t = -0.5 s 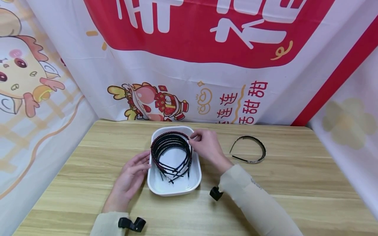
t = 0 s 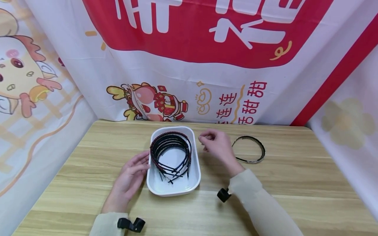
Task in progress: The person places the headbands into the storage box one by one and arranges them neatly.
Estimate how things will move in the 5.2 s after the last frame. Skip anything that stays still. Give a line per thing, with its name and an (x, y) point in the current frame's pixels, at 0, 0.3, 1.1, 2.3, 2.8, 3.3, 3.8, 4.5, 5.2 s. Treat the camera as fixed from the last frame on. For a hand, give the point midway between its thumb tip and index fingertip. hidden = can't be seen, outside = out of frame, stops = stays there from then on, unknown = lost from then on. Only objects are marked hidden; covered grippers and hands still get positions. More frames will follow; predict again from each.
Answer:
black toothed headband: (249, 149) (249, 149) (248, 150) (246, 153) (247, 152) (246, 152) (237, 148) (216, 140) (196, 140)
right hand: (197, 137) (212, 139) (251, 152) (258, 159) (258, 158) (257, 156) (249, 149) (229, 137) (209, 135)

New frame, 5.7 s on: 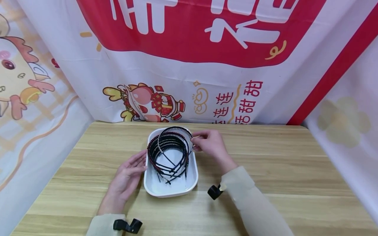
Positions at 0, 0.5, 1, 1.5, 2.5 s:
black toothed headband: (175, 145) (168, 149) stops
right hand: (189, 138) (181, 140) (179, 141) stops

